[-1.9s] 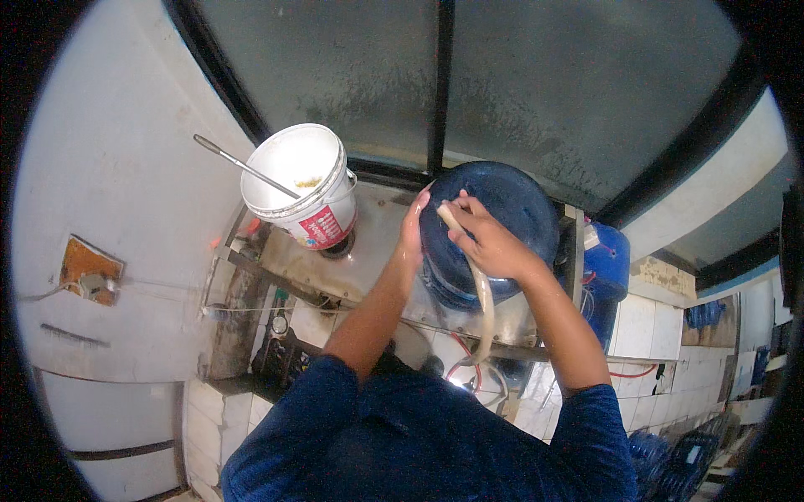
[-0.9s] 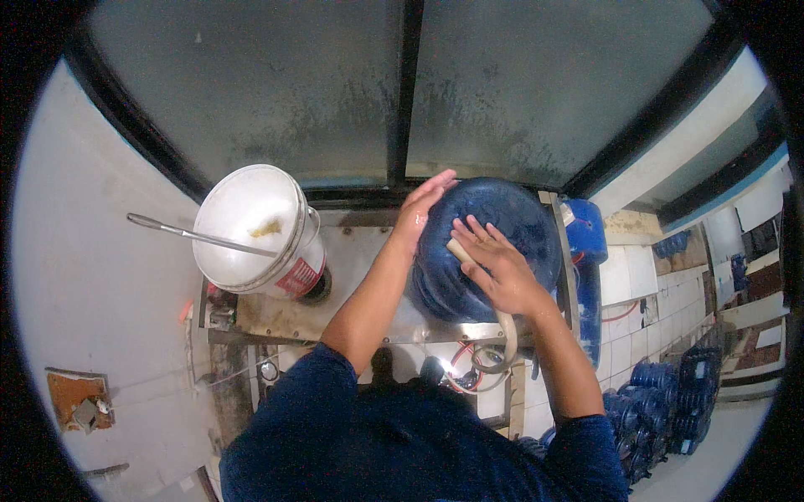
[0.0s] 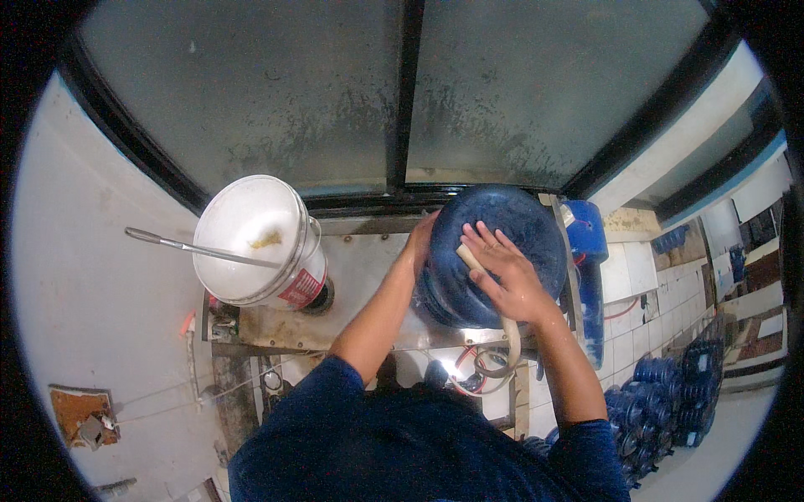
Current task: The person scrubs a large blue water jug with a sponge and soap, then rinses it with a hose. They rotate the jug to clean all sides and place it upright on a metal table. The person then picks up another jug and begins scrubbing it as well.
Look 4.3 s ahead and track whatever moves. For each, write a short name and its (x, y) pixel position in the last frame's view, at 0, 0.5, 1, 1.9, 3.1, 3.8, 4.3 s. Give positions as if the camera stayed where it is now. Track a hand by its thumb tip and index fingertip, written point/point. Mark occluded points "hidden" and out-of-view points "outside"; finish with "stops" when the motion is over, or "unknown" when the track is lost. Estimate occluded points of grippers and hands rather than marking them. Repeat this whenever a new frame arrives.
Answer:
left hand: (440, 215)/(450, 217) (432, 240)/(438, 234) (434, 237)/(449, 239) (430, 253)/(446, 253) (419, 261)/(429, 254) stops
right hand: (476, 273)/(465, 238) (475, 278)/(465, 242) (477, 280)/(465, 245) (478, 289)/(460, 254) (460, 278)/(445, 244) (467, 270)/(451, 242) (465, 269)/(450, 240)

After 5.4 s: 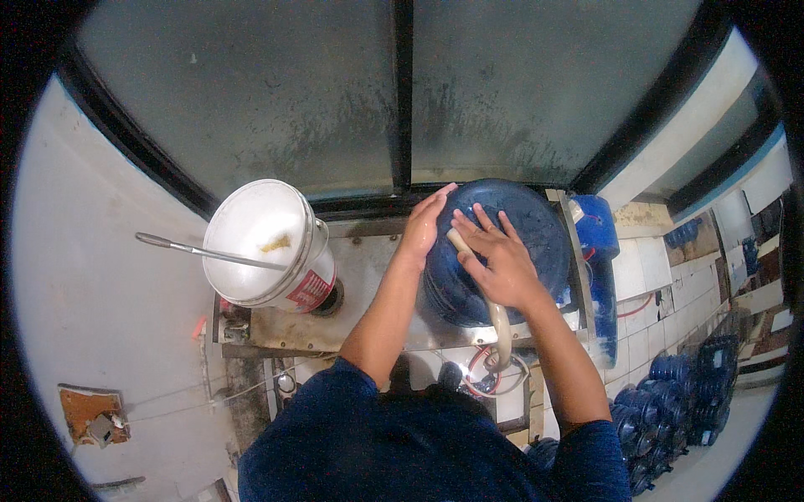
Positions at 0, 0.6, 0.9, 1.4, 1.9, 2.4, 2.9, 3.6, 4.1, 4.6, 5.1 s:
beige rubber hose: (499, 315) (495, 310) (491, 316) (493, 311) (493, 314) (486, 309) (490, 350) (499, 347) (500, 344) (508, 336) (514, 332)
left hand: (447, 201)/(454, 190) (458, 195)/(474, 184) (437, 205)/(455, 201) (433, 222)/(452, 218) (438, 225)/(456, 218) (445, 225)/(460, 218) (437, 249)/(448, 240) (433, 252)/(443, 241) (431, 264)/(447, 258) (431, 267)/(443, 263) (431, 248)/(447, 242)
right hand: (468, 258)/(460, 225) (470, 247)/(479, 200) (460, 254)/(461, 208) (462, 263)/(454, 218) (467, 276)/(447, 233) (464, 251)/(480, 242) (465, 269)/(470, 252) (465, 282)/(462, 245) (465, 280)/(461, 244) (472, 266)/(469, 233) (466, 265)/(462, 227)

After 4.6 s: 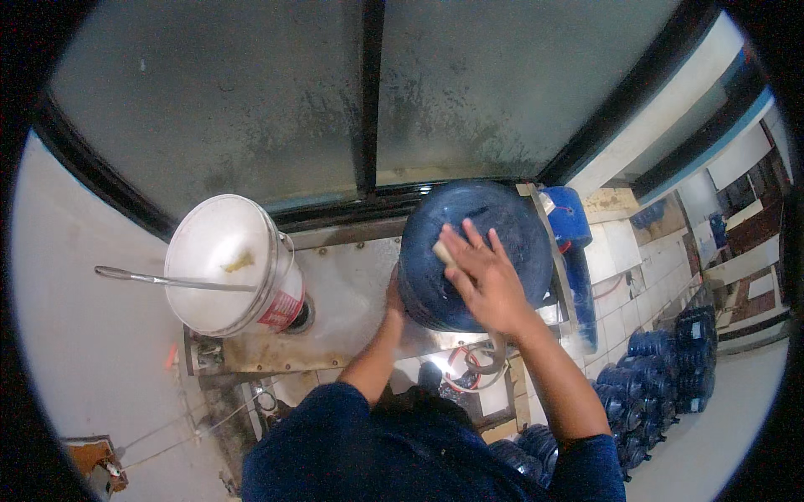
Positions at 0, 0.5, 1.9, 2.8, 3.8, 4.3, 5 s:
left hand: (401, 271)/(412, 265) (400, 253)/(416, 244) (399, 274)/(411, 268) (401, 220)/(421, 195) (400, 268)/(411, 262) (404, 248)/(421, 240) (415, 214)/(430, 199)

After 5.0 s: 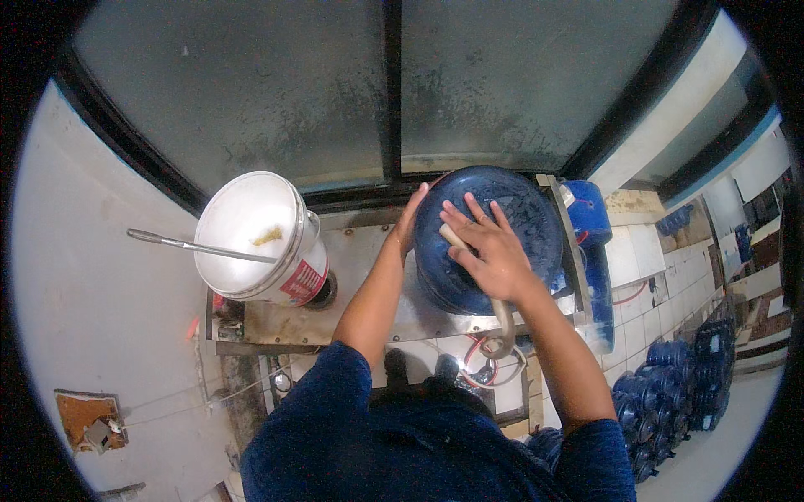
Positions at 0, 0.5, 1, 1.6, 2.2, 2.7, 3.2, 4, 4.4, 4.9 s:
left hand: (434, 194)/(450, 183) (434, 231)/(451, 228) (414, 241)/(434, 237) (437, 196)/(440, 179) (420, 205)/(439, 191) (435, 228)/(454, 226) (420, 249)/(434, 244) (413, 246)/(426, 234) (436, 172)/(456, 174) (418, 253)/(432, 249)
right hand: (456, 252)/(446, 215) (457, 270)/(443, 228) (458, 238)/(457, 203) (460, 234)/(456, 207) (457, 238)/(454, 209) (452, 251)/(443, 218) (456, 247)/(448, 205) (448, 249)/(439, 209) (449, 249)/(439, 208) (455, 244)/(445, 205)

